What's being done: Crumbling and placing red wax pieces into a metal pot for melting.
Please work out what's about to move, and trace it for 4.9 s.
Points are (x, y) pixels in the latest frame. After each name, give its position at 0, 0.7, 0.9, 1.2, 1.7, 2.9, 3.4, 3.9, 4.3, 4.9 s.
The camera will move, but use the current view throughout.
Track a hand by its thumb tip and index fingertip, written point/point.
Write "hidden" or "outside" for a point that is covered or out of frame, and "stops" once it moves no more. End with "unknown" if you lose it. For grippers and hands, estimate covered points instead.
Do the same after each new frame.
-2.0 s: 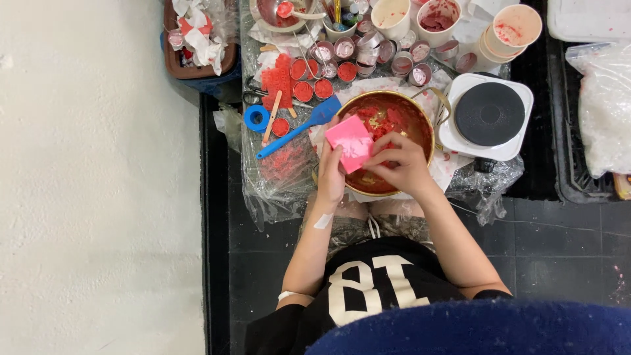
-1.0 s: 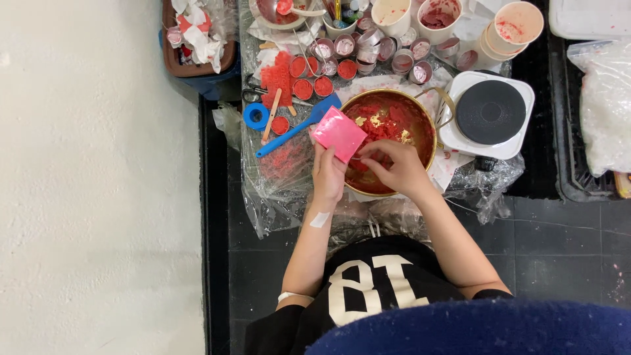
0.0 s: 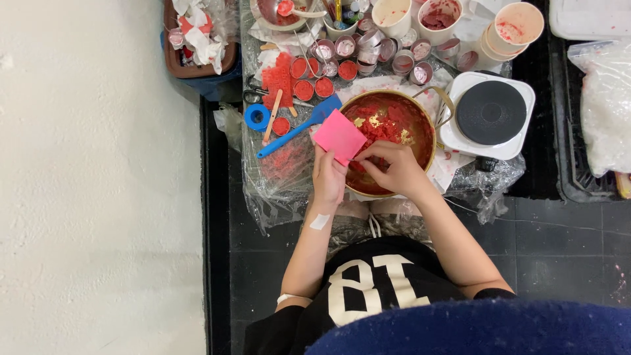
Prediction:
pink silicone mold: (339, 137) (344, 136) (344, 136) (349, 138) (347, 139) (343, 139) (344, 140) (344, 140) (352, 143) (352, 143)
left hand: (331, 150)/(323, 126) (336, 150)/(337, 131) (337, 151)/(334, 128) (342, 153)/(340, 129) (335, 149)/(335, 125) (335, 152)/(331, 129) (334, 150)/(333, 127) (333, 150)/(334, 127) (341, 153)/(341, 131) (342, 153)/(344, 133)
right hand: (364, 162)/(361, 157) (361, 162)/(358, 156) (362, 162)/(360, 156) (361, 161)/(358, 152) (372, 148)/(382, 148) (373, 148)/(372, 143) (379, 143)/(377, 137) (376, 145)/(375, 141) (382, 135)/(385, 134) (377, 142)/(380, 138)

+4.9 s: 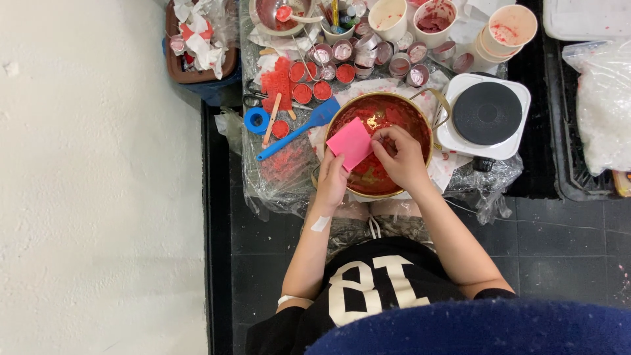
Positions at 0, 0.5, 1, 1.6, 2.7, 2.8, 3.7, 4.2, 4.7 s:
pink silicone mold: (350, 144) (359, 144) (370, 150) (358, 149) (363, 145) (365, 147) (367, 124) (363, 131) (363, 132)
left hand: (340, 154)/(342, 134) (351, 157)/(355, 134) (359, 164)/(371, 141) (347, 158)/(350, 135) (334, 148)/(344, 135) (334, 149)/(343, 139) (370, 150)/(371, 130) (362, 147)/(359, 136) (359, 144)/(356, 139)
right hand: (374, 143)/(377, 139) (377, 138)/(380, 127) (385, 133)/(386, 131) (387, 135)/(379, 129) (380, 136)/(377, 118) (378, 136)/(377, 122) (380, 133)/(375, 131) (372, 139)/(367, 137) (369, 144)/(364, 141)

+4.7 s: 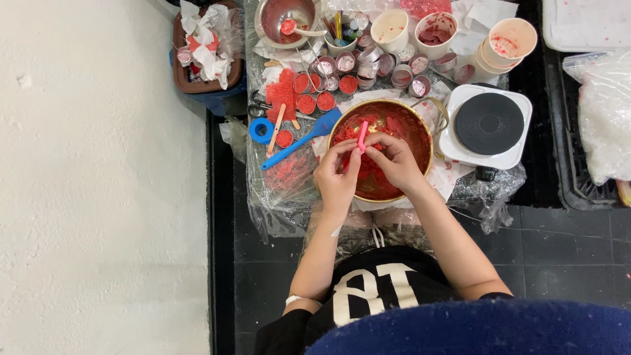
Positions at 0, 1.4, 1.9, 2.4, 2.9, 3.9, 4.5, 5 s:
pink silicone mold: (362, 138) (393, 168) (436, 133) (417, 154) (396, 170) (391, 170) (392, 168) (389, 164)
white paper cup with red specks: (390, 30) (390, 30) (390, 30) (390, 30) (390, 30) (390, 30) (403, 28) (404, 30)
left hand: (357, 149)/(355, 144) (326, 173)/(332, 171) (319, 170)/(323, 169) (293, 166)/(297, 165) (308, 157)/(303, 155) (395, 56)/(397, 49) (396, 49)/(398, 41) (402, 58)/(399, 54)
right hand: (367, 150)/(363, 146) (418, 142)/(411, 147) (476, 124)/(459, 128) (455, 135)/(445, 142) (422, 149)/(417, 152) (406, 148)/(404, 154) (405, 146)/(403, 151) (408, 143)/(406, 148)

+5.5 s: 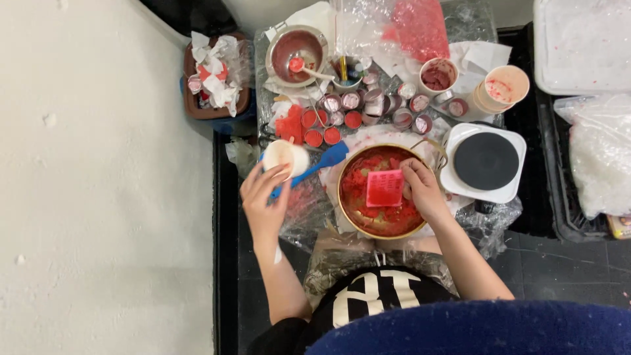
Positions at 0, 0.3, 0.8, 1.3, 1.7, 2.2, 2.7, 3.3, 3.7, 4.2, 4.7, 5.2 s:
pink silicone mold: (385, 188) (375, 177) (369, 182) (372, 188) (370, 191) (369, 190) (369, 186) (369, 184) stops
white paper cup with red specks: (285, 160) (299, 192) (307, 205) stops
left hand: (291, 181)/(287, 175) (304, 212)/(301, 207) (312, 213)/(304, 212) (363, 200)/(360, 188) (379, 203)/(360, 172) (376, 203)/(365, 176) (374, 196)/(364, 179) (361, 192)/(358, 189) (357, 192)/(357, 188) (374, 200)/(365, 187) (369, 196)/(360, 185) (372, 198)/(364, 189)
right hand: (405, 167)/(401, 172) (404, 162)/(395, 167) (397, 167)/(389, 173) (396, 177)/(389, 179) (387, 183)/(383, 182) (384, 185)/(376, 182) (379, 191)/(373, 186) (376, 192)/(374, 187) (382, 186)/(379, 183) (383, 185)/(379, 180) (379, 188)/(378, 183) (378, 190)/(379, 184)

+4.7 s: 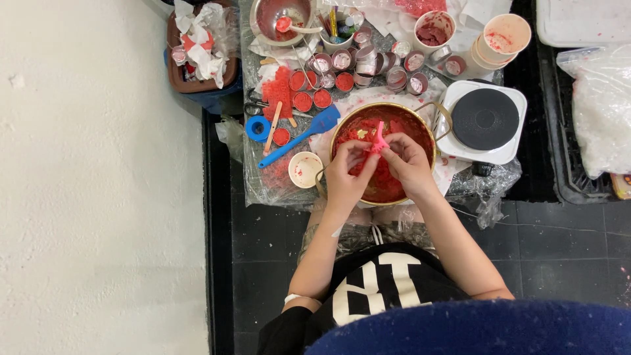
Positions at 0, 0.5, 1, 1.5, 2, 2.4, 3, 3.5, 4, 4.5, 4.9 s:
pink silicone mold: (379, 141) (377, 140) (375, 142) (376, 138) (376, 138) (384, 143) (378, 173) stops
left hand: (374, 157)/(365, 146) (377, 157)/(369, 148) (364, 153)/(361, 149) (368, 154)/(364, 149) (357, 152)/(359, 146) (361, 156)/(365, 151) stops
right hand: (385, 150)/(383, 144) (383, 152)/(385, 146) (381, 155)/(383, 149) (386, 151)/(388, 145) (393, 146)/(393, 140) (400, 138)/(399, 132) (376, 156)/(374, 155) (378, 153)/(373, 151) (375, 157)/(373, 154) stops

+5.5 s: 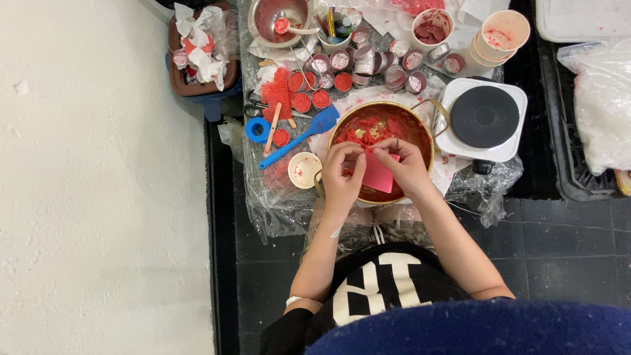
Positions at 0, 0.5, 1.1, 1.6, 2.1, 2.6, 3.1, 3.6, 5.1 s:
pink silicone mold: (379, 173) (376, 172) (377, 174) (379, 157) (342, 122) (299, 117) (289, 115) (306, 105) (306, 105)
small red wax piece: (369, 150) (367, 150) (369, 151) (348, 153) (313, 164) (275, 162) (277, 157) (292, 156) hidden
left hand: (362, 155)/(359, 149) (362, 156)/(360, 150) (364, 157)/(364, 150) (346, 158)/(345, 149) (312, 168)/(312, 163) (274, 166)/(274, 160) (276, 162)/(275, 154) (290, 160)/(290, 155) (270, 148)/(268, 144)
right hand: (377, 152)/(374, 150) (377, 153)/(374, 150) (376, 154)/(374, 153) (392, 146)/(393, 137) (355, 109)/(355, 102) (300, 104)/(298, 91) (306, 98)/(299, 96) (375, 129)/(372, 118) (300, 131)/(278, 114)

